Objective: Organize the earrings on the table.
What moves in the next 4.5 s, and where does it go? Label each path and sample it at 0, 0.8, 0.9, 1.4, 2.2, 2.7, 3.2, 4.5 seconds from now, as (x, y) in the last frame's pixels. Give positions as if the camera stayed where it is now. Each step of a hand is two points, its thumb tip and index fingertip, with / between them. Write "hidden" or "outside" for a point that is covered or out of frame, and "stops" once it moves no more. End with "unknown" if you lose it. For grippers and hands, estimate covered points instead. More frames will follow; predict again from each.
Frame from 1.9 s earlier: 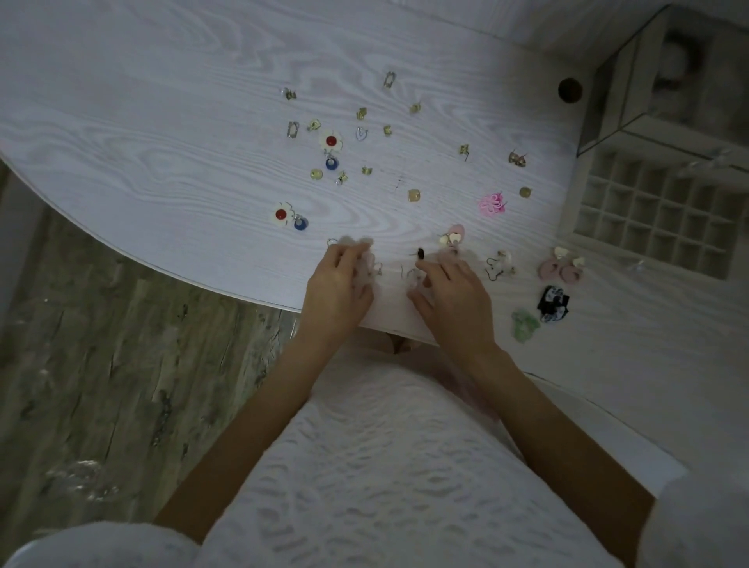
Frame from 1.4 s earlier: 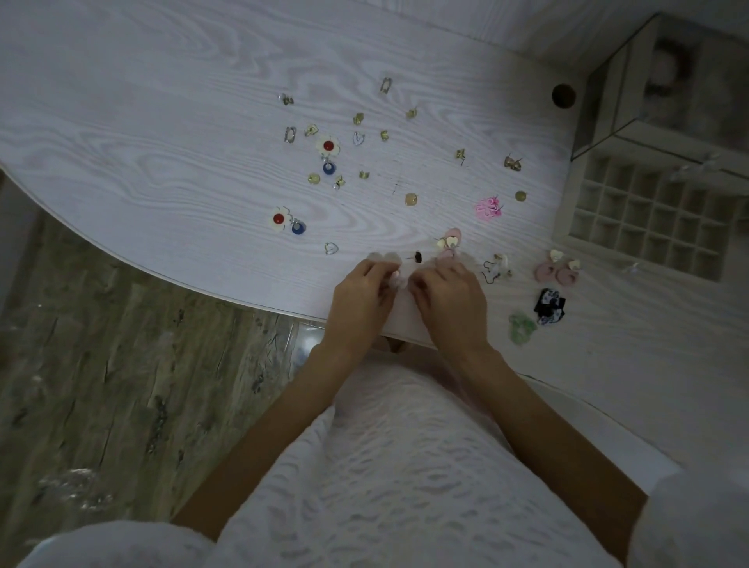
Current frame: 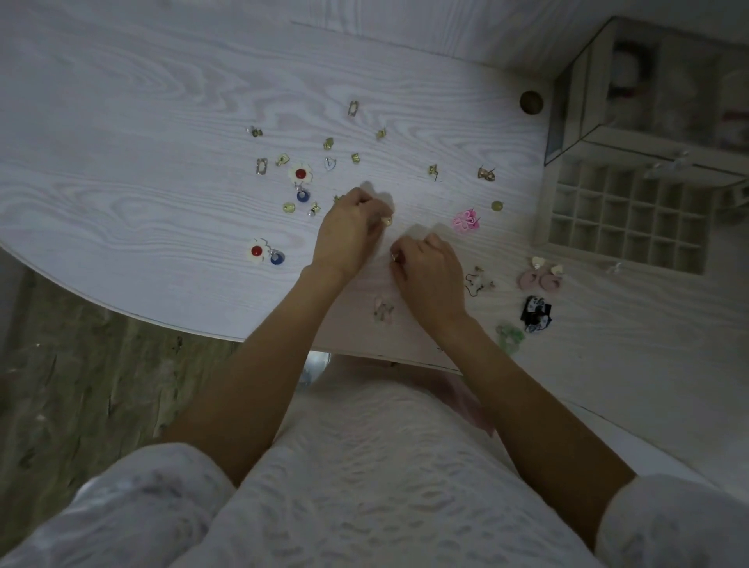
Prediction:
white flower earring with red center and blue bead: (263, 253) (263, 253) (263, 253) (263, 253) (263, 253) (264, 252) (278, 280) (379, 249)
white flower earring with red center and blue bead: (301, 182) (301, 182) (301, 182) (301, 182) (301, 182) (306, 186) (367, 243) (393, 264)
gold square stud earring: (386, 220) (370, 226) (375, 219) (424, 207) (421, 217) stops
gold square stud earring: (396, 256) (398, 229) (419, 211) (431, 208) stops
left hand: (375, 225)/(383, 216) (364, 230)/(369, 220) (370, 223)/(373, 214) (417, 208)/(425, 199) (266, 267)/(259, 246) (274, 259)/(262, 241) (276, 288)/(275, 269) (380, 276)/(376, 239)
right hand: (401, 261)/(400, 260) (400, 227)/(397, 223) (423, 210)/(417, 207) (435, 209)/(429, 199) (339, 209)/(323, 195) (305, 176)/(297, 167) (370, 236)/(370, 237) (403, 267)/(404, 248)

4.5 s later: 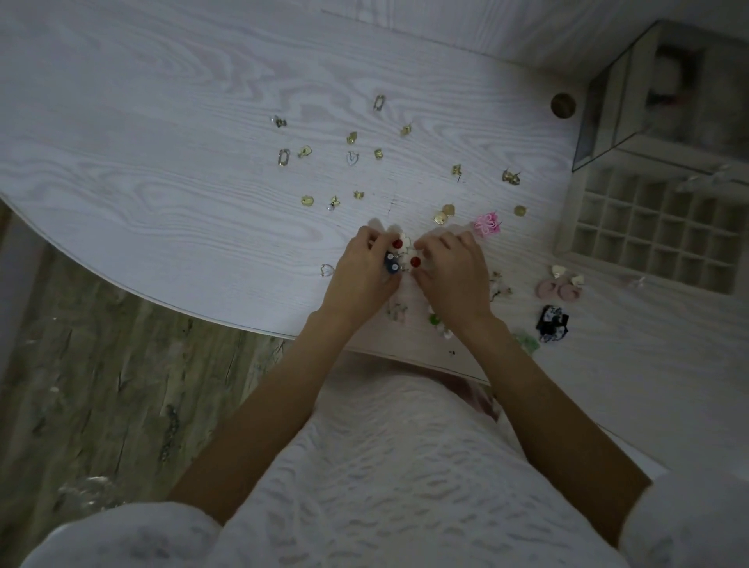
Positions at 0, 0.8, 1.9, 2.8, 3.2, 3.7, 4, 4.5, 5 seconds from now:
gold rectangular frame earring: (283, 157) (283, 157) (398, 134) (484, 138) stops
gold rectangular frame earring: (379, 102) (379, 102) (495, 129) (497, 143) stops
tiny gold stud earring: (358, 194) (358, 194) (358, 194) (358, 194) (358, 194) (358, 194) (358, 194) (358, 194) (376, 194)
small gold drop earring: (304, 152) (304, 152) (304, 152) (304, 152) (304, 152) (324, 170) (336, 182) (347, 181) (338, 167)
left hand: (395, 275)/(393, 238) (293, 240)/(280, 219) (402, 134)/(405, 129) (468, 152)/(475, 131) (344, 180)/(346, 160) (308, 202)/(302, 185) (324, 187)/(309, 170) (343, 191)/(347, 183) (297, 191)/(311, 182)
right hand: (419, 268)/(421, 249) (412, 186)/(399, 170) (503, 127)/(494, 119) (498, 164)/(498, 129) (449, 164)/(438, 152) (326, 161)/(303, 151) (355, 185)/(341, 178) (397, 179)/(382, 160) (383, 197)/(375, 192)

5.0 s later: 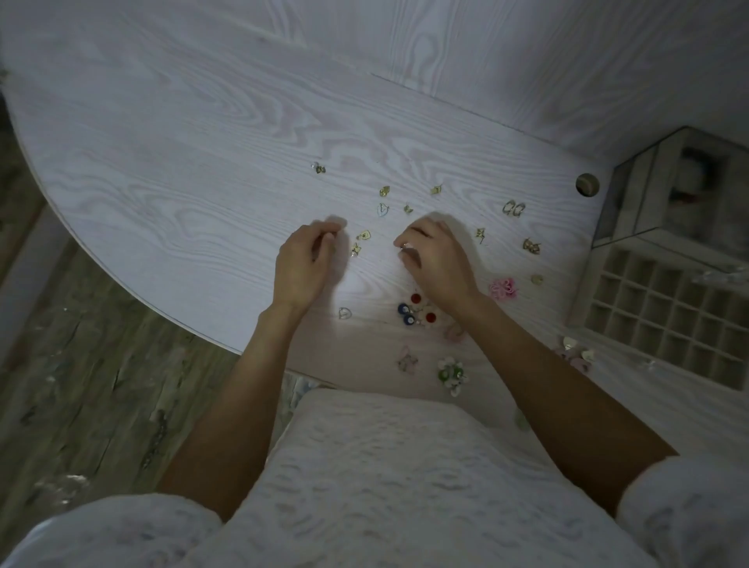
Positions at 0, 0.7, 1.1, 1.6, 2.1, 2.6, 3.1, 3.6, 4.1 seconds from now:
gold and pearl earring: (356, 249) (356, 248) (355, 249) (356, 248) (353, 249) (352, 254) (386, 272) (431, 269) (423, 272)
gold and pearl earring: (318, 167) (318, 167) (318, 167) (318, 167) (338, 203) (358, 239) (436, 262) (437, 269) (431, 271)
left hand: (327, 236)/(341, 229) (351, 253)/(349, 247) (353, 253)/(347, 248) (359, 253)/(349, 248) (335, 260)/(330, 245) (347, 256)/(346, 252) (384, 274)/(382, 270) (423, 267)/(429, 265) (352, 259)/(355, 248)
right hand: (408, 250)/(400, 244) (378, 237)/(369, 231) (445, 217)/(431, 209) (439, 227)/(428, 220) (338, 181)/(313, 165) (383, 248)/(364, 243) (442, 264)/(435, 260) (446, 278)/(432, 259) (451, 271)/(434, 247)

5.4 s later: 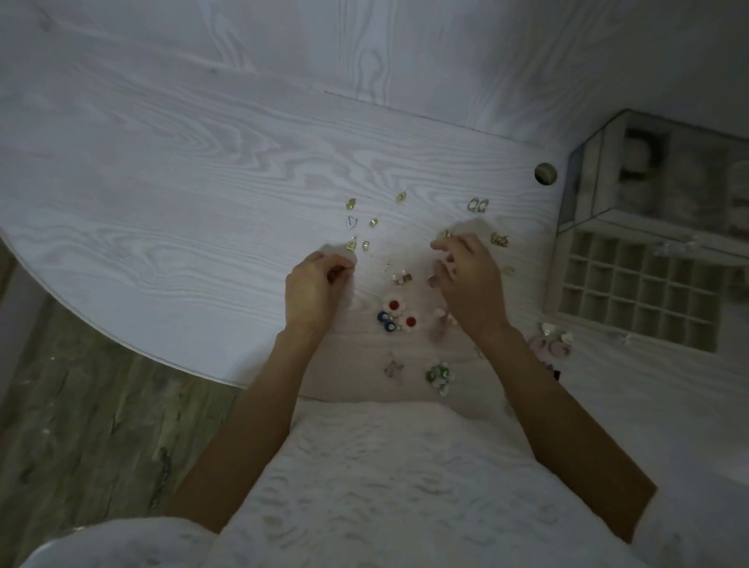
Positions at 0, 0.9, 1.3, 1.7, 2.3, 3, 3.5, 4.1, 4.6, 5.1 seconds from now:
gold round stud earring: (348, 268) (496, 255) (505, 266) stops
tiny gold stud earring: (365, 246) (365, 246) (365, 246) (365, 246) (381, 242) (399, 238) (405, 242) (404, 249) stops
tiny gold stud earring: (373, 221) (373, 221) (373, 221) (373, 221) (396, 230) (422, 240) (413, 240) (413, 250) stops
gold stud earring with dark face: (351, 204) (351, 204) (351, 204) (351, 204) (351, 204) (351, 204) (351, 204) (351, 204) (365, 200) (375, 203)
gold stud earring with dark face: (401, 196) (401, 196) (401, 196) (401, 196) (401, 196) (401, 196) (401, 196) (401, 196) (421, 207) (427, 215)
left hand: (347, 272)/(349, 267) (498, 256)/(496, 256) (505, 263)/(508, 257) (502, 255)/(485, 261) (362, 251)/(357, 240) (391, 249)/(392, 248) (405, 252)/(406, 235) (330, 226)/(323, 214) (358, 199)/(361, 196) (371, 205)/(372, 196)
right hand: (441, 260)/(435, 245) (520, 281)/(519, 269) (512, 285)/(516, 263) (517, 277)/(515, 254) (380, 227)/(363, 208) (426, 242)/(422, 240) (413, 253)/(411, 236) (420, 201)/(409, 185) (419, 210)/(420, 208) (441, 219)/(430, 203)

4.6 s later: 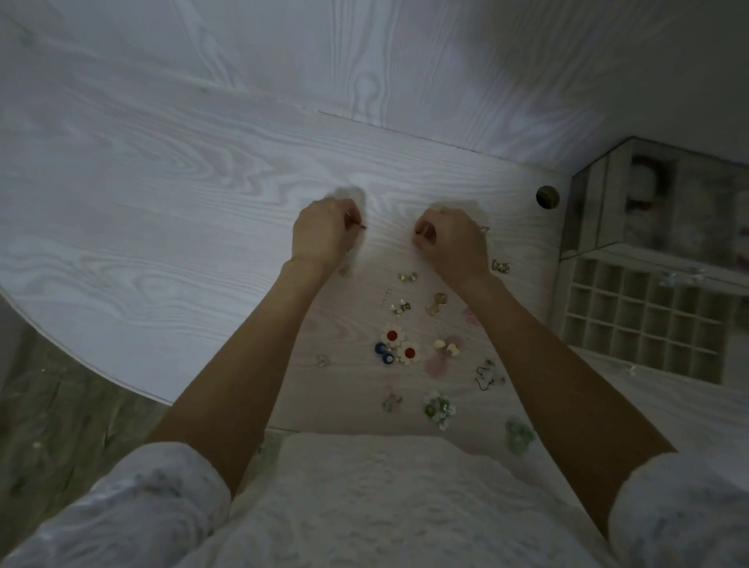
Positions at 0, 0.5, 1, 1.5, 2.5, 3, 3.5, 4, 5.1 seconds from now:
gold stud earring with dark face: (362, 226) (373, 229) (409, 244) (418, 243) stops
silver heart outline earring: hidden hidden hidden hidden (369, 250) (368, 279) (350, 317) (344, 357) (348, 370)
silver heart outline earring: (322, 361) (322, 361) (322, 361) (322, 361) (322, 361) (322, 360) (322, 359) (333, 355) (341, 368)
left hand: (354, 224)/(358, 221) (368, 231)/(369, 221) (411, 242)/(409, 238) (415, 241)/(414, 237) (346, 274)/(342, 267) (308, 302)/(307, 292) (321, 364)/(318, 354) (326, 362)/(329, 346) (341, 375)/(343, 348)
right hand: (418, 235)/(419, 233) (440, 244)/(429, 228) (431, 234)/(429, 234) (434, 227)/(424, 235) (373, 252)/(364, 250) (370, 281)/(367, 276) (347, 323)/(346, 305) (356, 355)/(347, 346) (357, 365)/(350, 356)

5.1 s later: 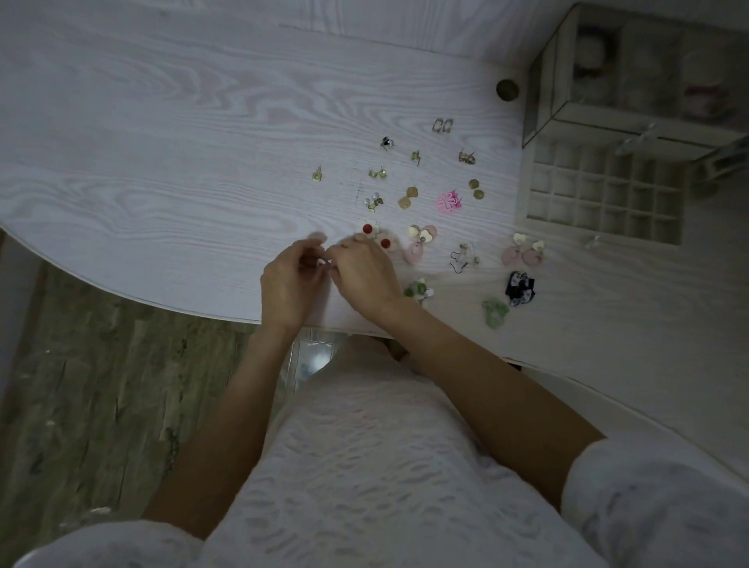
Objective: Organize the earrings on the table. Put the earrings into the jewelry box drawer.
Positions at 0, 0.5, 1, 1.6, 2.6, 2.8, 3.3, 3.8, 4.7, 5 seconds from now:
small gold drop earring: (317, 174) (317, 174) (353, 150) (414, 154) (422, 158) stops
small gold drop earring: (415, 157) (415, 157) (426, 156) (443, 162) (426, 163) stops
translucent green earring: (490, 310) (490, 310) (490, 310) (490, 310) (490, 310) (490, 310) (490, 307) (487, 307) (545, 200) (545, 201)
translucent green earring: (501, 313) (501, 313) (501, 313) (501, 313) (501, 313) (501, 313) (502, 307) (546, 279) (560, 202) (552, 204)
left hand: (322, 267)/(322, 242) (316, 180)/(304, 164) (353, 153)/(356, 152) (413, 145)/(418, 137) (417, 216)/(425, 203) (465, 279)/(470, 257) (492, 313)/(484, 302) (486, 307)/(481, 303) (544, 201)/(539, 196) (544, 200)/(536, 187)
right hand: (337, 256)/(330, 252) (430, 169)/(419, 158) (433, 156)/(428, 159) (454, 162)/(447, 150) (509, 258)/(501, 243) (527, 311)/(530, 288) (504, 303)/(504, 305) (555, 275)/(551, 274) (559, 207)/(551, 193) (558, 204)/(547, 194)

